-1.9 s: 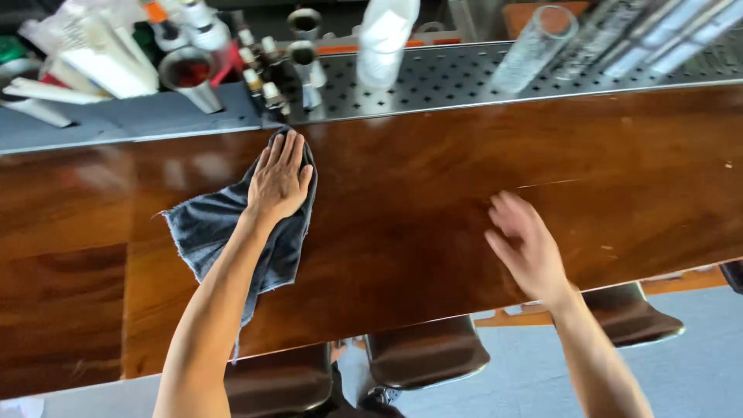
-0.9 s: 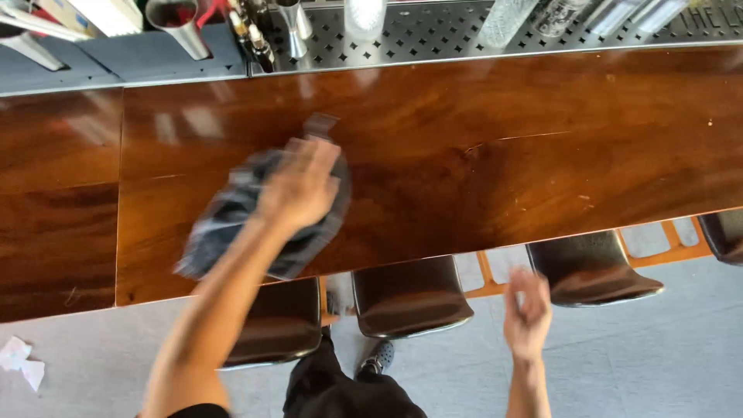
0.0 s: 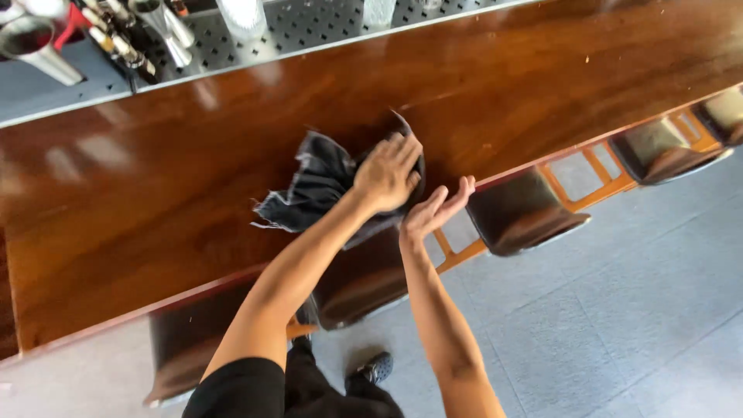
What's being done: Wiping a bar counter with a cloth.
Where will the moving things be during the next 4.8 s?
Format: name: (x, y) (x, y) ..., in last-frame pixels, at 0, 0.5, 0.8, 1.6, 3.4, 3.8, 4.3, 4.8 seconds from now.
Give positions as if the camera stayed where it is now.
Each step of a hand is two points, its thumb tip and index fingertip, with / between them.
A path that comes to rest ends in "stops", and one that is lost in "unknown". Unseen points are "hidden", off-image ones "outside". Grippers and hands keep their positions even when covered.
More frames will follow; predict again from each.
dark grey cloth: (337, 188) (191, 264) (293, 145) (451, 144) (650, 120) (658, 135) (672, 268) (687, 245)
left hand: (412, 174)/(411, 140) (214, 201)/(193, 172) (320, 86)/(307, 64) (509, 116)/(509, 89) (717, 104)/(727, 77) (686, 155)/(697, 150) (675, 244)/(684, 235) (673, 240)/(660, 223)
right hand: (449, 190)/(469, 181) (484, 370)/(486, 356) (481, 338)/(482, 325) (497, 296)/(492, 286) (547, 347)/(544, 338) (627, 299)/(619, 294) (667, 262)/(667, 259) (712, 247)/(704, 238)

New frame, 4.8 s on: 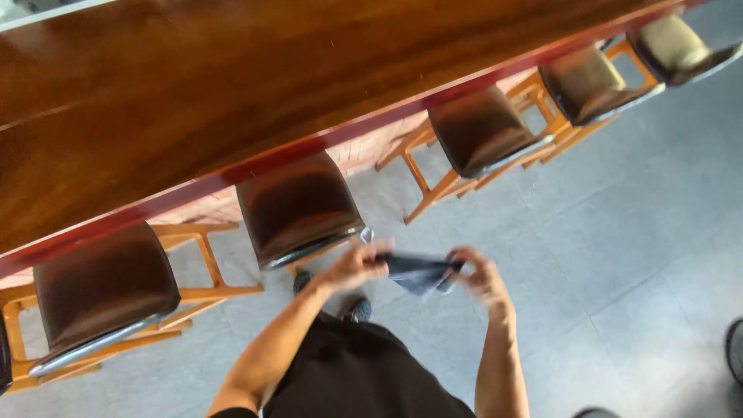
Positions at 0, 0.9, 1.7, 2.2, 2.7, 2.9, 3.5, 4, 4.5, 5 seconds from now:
dark grey cloth: (418, 272) (409, 297) (291, 275) outside (30, 143) (125, 76) (402, 57) (292, 112) outside outside
left hand: (386, 271)/(392, 248) (360, 305)/(369, 286) (213, 275)/(213, 268) outside (44, 80)/outside (152, 16)/outside (453, 44)/(442, 13) (311, 91)/(297, 63) outside outside
right hand: (448, 272)/(451, 260) (454, 298)/(460, 286) (362, 288)/(365, 282) (91, 227)/(81, 200) (457, 80)/(466, 77) (445, 74)/(468, 65) (449, 89)/(469, 80) (447, 256)/(439, 252) (471, 252)/(465, 253) (488, 236)/(480, 236)

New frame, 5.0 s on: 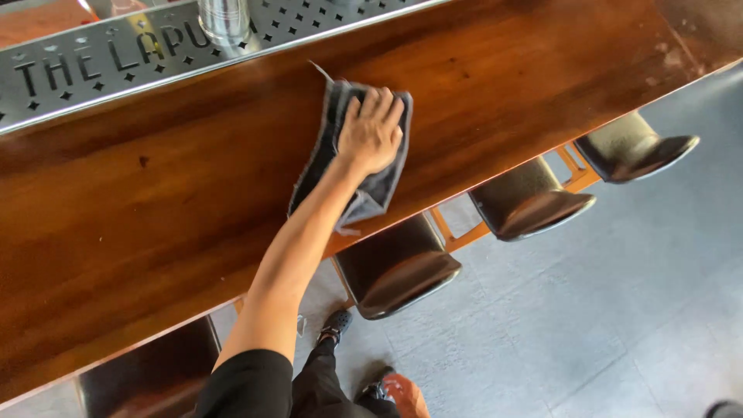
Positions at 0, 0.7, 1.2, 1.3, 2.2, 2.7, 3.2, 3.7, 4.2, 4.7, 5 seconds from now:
dark grey cloth: (354, 153) (275, 270) (429, 175) (437, 175) (435, 179) (470, 171) (413, 197) (312, 137) (419, 70) (534, 109) (532, 121)
wooden bar stool with dark seat: (396, 267) (396, 267) (418, 259) (430, 272) outside outside hidden hidden hidden hidden hidden
wooden bar stool with dark seat: (527, 201) (527, 201) (527, 201) (527, 201) (527, 201) (527, 201) (527, 201) (540, 206) (541, 273) (542, 346) hidden
left hand: (398, 129)/(397, 102) (307, 252)/(299, 225) (475, 170)/(474, 139) (484, 170)/(487, 139) (486, 167)/(487, 139) (516, 164)/(521, 139) (434, 209)/(434, 174) (340, 95)/(320, 64) (464, 43)/(456, 9) (589, 104)/(595, 69) (573, 139)/(585, 105)
right hand: (390, 383)/(385, 378) (462, 355)/(444, 353) (430, 271)/(432, 276) (454, 287)/(455, 288) outside unknown

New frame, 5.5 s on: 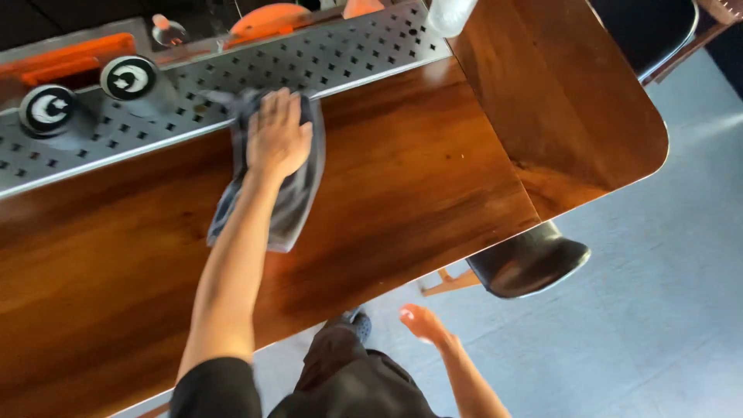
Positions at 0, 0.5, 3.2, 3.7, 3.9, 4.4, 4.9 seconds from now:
dark grey cloth: (273, 172) (396, 212) (248, 156) (250, 149) (264, 166) (252, 145) (252, 140)
left hand: (308, 127)/(294, 94) (440, 217)/(451, 189) (242, 105)/(202, 91) (246, 110)/(204, 96) (268, 133)/(227, 116) (244, 106)/(202, 92) (236, 97)/(197, 85)
right hand: (403, 312)/(402, 307) (450, 353)/(445, 354) (456, 325)/(450, 327) (463, 326)/(456, 328) (460, 322)/(454, 325) (457, 325)/(453, 326) (467, 335)/(461, 336)

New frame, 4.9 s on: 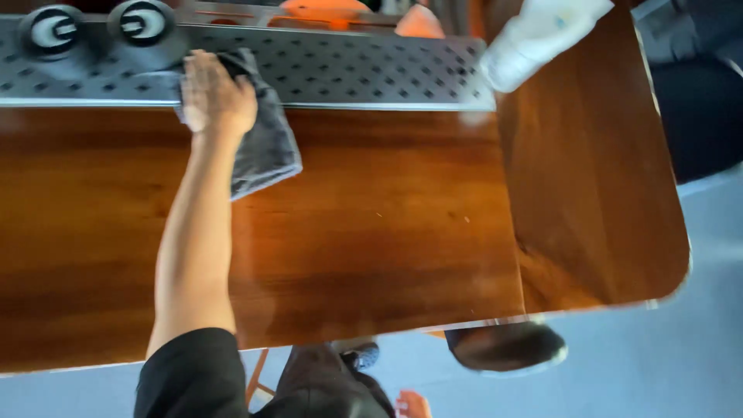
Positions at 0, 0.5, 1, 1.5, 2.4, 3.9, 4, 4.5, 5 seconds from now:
dark grey cloth: (244, 125) (335, 236) (565, 276) (340, 272) (647, 285) (581, 202) (553, 221) (535, 105) outside
left hand: (241, 77)/(204, 51) (362, 221)/(347, 181) (596, 285)/(597, 250) (359, 263)/(332, 231) (666, 292)/(676, 254) (588, 188)/(570, 191) (560, 209)/(533, 222) (539, 79)/(516, 76) outside
right hand: (404, 387)/(398, 385) (412, 410)/(408, 407) outside outside (621, 270)/(611, 269) (627, 210)/(621, 211) (633, 190)/(624, 189) outside outside

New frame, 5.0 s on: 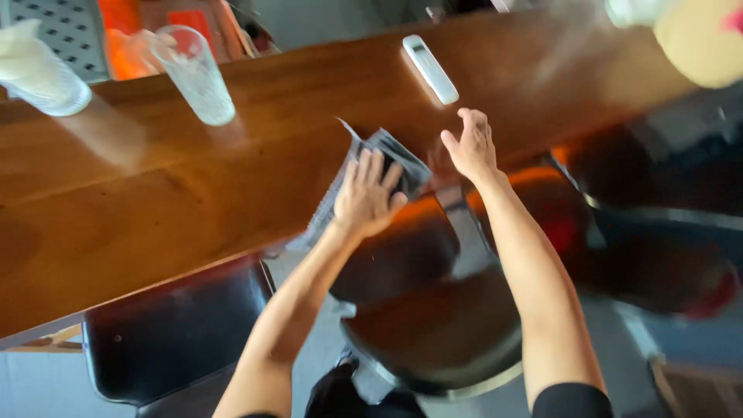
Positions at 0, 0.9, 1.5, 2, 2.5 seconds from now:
dark grey cloth: (366, 186) (396, 113) (424, 148) (410, 93) (592, 134)
white remote control: (431, 70) (554, 76) (644, 102) (632, 71) (627, 61)
left hand: (401, 193)/(390, 159) (427, 94)/(420, 73) (441, 145)/(433, 122) (435, 56)/(418, 37) (631, 124)/(632, 103)
right hand: (446, 134)/(460, 110) (544, 99)/(582, 70) (635, 122)/(660, 101) (623, 89)/(644, 72) (619, 85)/(632, 76)

